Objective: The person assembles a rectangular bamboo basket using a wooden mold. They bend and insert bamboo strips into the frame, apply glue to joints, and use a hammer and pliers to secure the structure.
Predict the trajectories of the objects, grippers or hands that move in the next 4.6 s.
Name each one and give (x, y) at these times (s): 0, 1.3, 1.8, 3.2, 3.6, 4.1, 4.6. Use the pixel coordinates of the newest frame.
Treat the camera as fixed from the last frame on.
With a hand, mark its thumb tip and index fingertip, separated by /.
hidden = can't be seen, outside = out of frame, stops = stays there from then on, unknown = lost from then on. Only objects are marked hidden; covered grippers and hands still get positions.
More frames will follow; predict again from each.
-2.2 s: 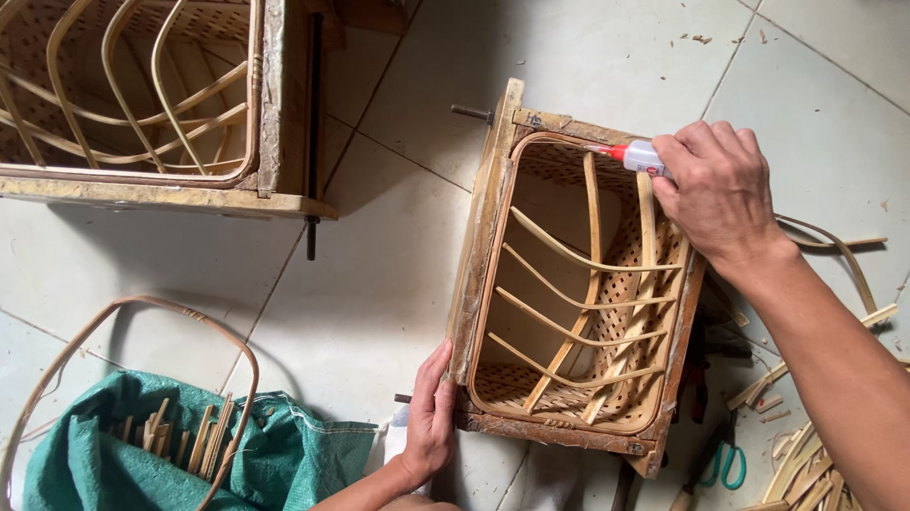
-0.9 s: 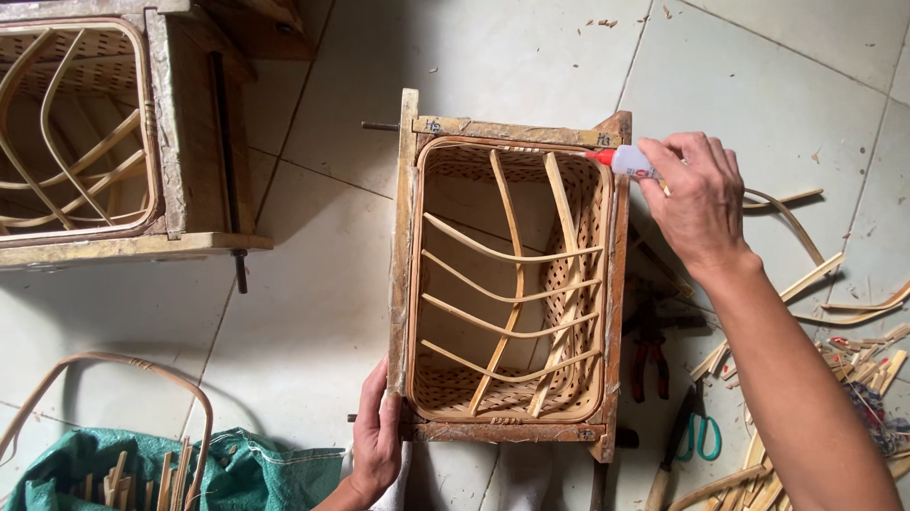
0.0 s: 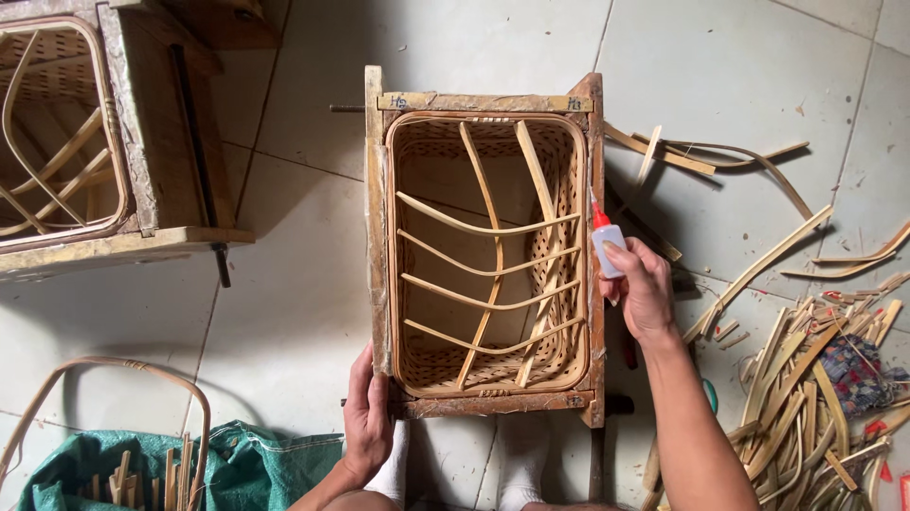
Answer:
small glue bottle with red cap: (609, 246) (635, 373) (689, 392) (430, 216) (425, 216) (418, 154) (495, 123)
wooden mold with woven bamboo basket: (488, 253) (521, 245) (528, 257) (532, 233) (526, 234) (518, 230) (515, 238)
left hand: (378, 377)/(376, 341) (392, 372)/(388, 338) (412, 372)/(398, 334) (423, 350)/(406, 314) (422, 351)/(405, 315) (417, 346)/(401, 311) (409, 357)/(398, 321)
right hand: (615, 250)/(606, 255) (624, 394)/(624, 376) (662, 398)/(683, 377) (446, 201)/(419, 191) (441, 194)/(413, 187) (431, 130)/(407, 126) (511, 132)/(503, 120)

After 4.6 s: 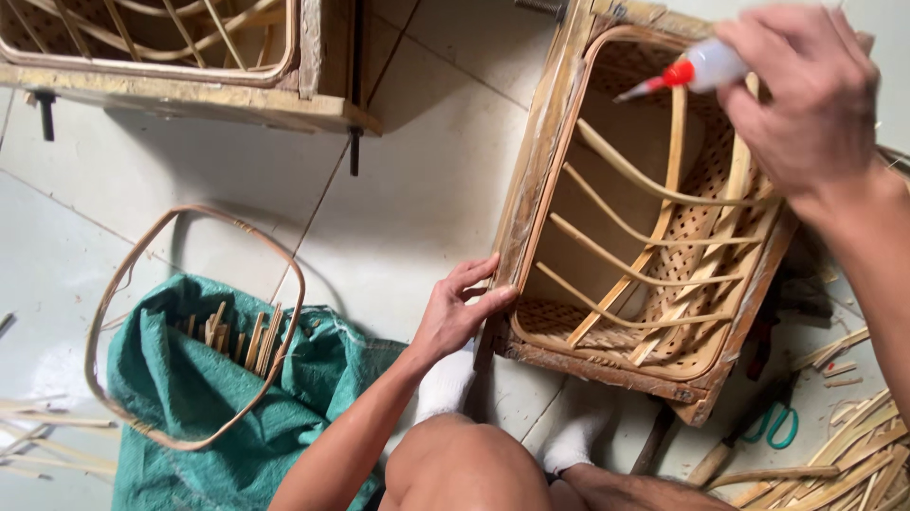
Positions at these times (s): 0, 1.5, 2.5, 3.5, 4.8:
small glue bottle with red cap: (702, 67) (642, 385) (782, 204) (700, 78) (808, 139)
wooden mold with woven bamboo basket: (657, 206) (646, 228) (646, 208) (623, 221) (589, 209)
left hand: (506, 293)/(497, 258) (500, 344)/(484, 284) (500, 333)/(487, 276) (495, 341)/(477, 286) (469, 329)/(459, 281)
right hand: (715, 83)/(715, 65) (664, 437)/(675, 402) (784, 241)/(828, 219) (722, 89)/(738, 58) (829, 161)/(863, 139)

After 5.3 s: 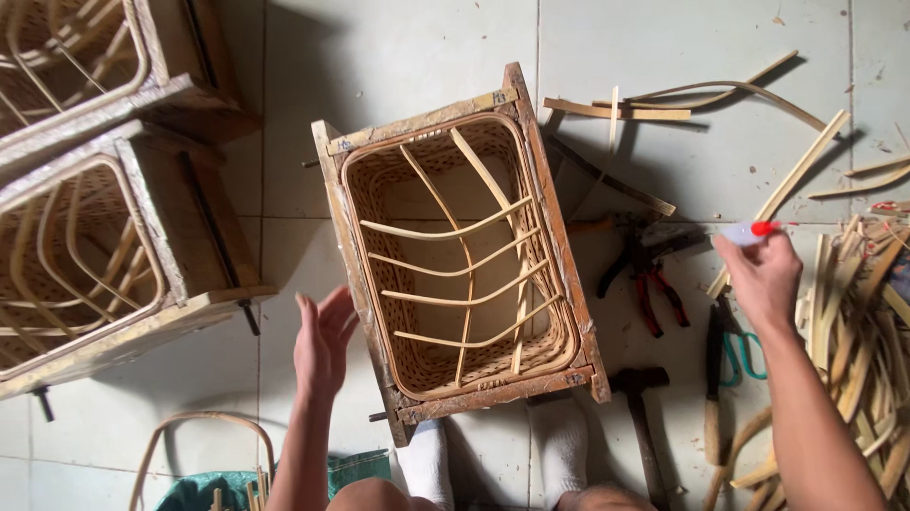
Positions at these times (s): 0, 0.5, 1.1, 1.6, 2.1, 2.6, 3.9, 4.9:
small glue bottle with red cap: (746, 234) (704, 165) (710, 226) stops
wooden mold with woven bamboo basket: (459, 258) (462, 266) (468, 271) (439, 162) (399, 261) (410, 227) (476, 236) (480, 227)
knife with wooden handle: (712, 383) (712, 383) (712, 383) (712, 383) (712, 383) (712, 383) (616, 390) (621, 411)
left hand: (301, 302)/(344, 291) (301, 173)/(337, 178) (293, 159)/(341, 158) (110, 255)/(236, 161) (344, 414)/(361, 381) (394, 429)/(378, 423) (514, 383)/(529, 346) (521, 382)/(535, 346)
right hand: (718, 242)/(736, 235) (690, 189)/(719, 173) (533, 114)/(513, 132) (676, 263)/(616, 218) (509, 409)/(520, 372) (588, 410)/(598, 396) (594, 402)/(594, 374) (609, 419)/(587, 370)

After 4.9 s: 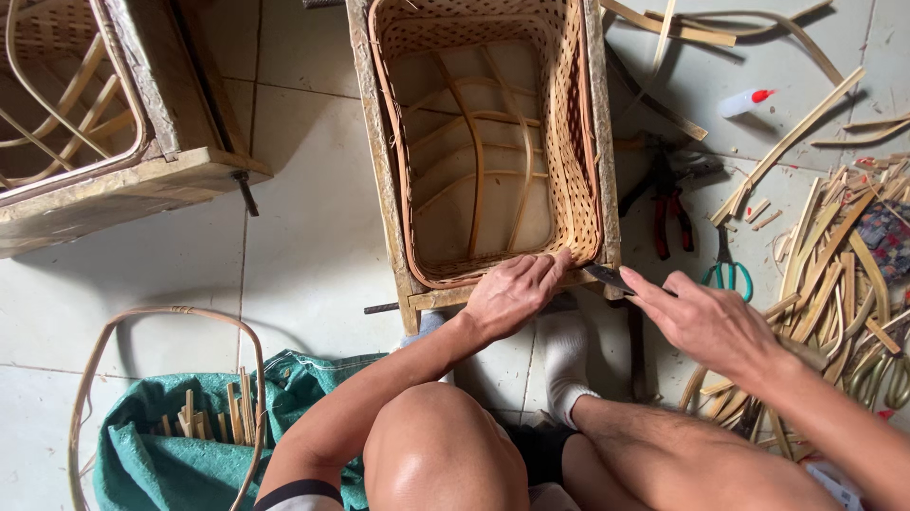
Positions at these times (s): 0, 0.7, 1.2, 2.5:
wooden mold with woven bamboo basket: (486, 139) (541, 139) (547, 135) (576, 97)
knife with wooden handle: (654, 302) (536, 326) (564, 343) (431, 97)
left hand: (544, 285)/(564, 244) (414, 274)/(408, 248) (447, 273)/(402, 232) (471, 233)/(401, 208)
right hand: (637, 314)/(616, 268) (507, 336)/(488, 296) (485, 324)/(485, 296) (438, 169)/(447, 157)

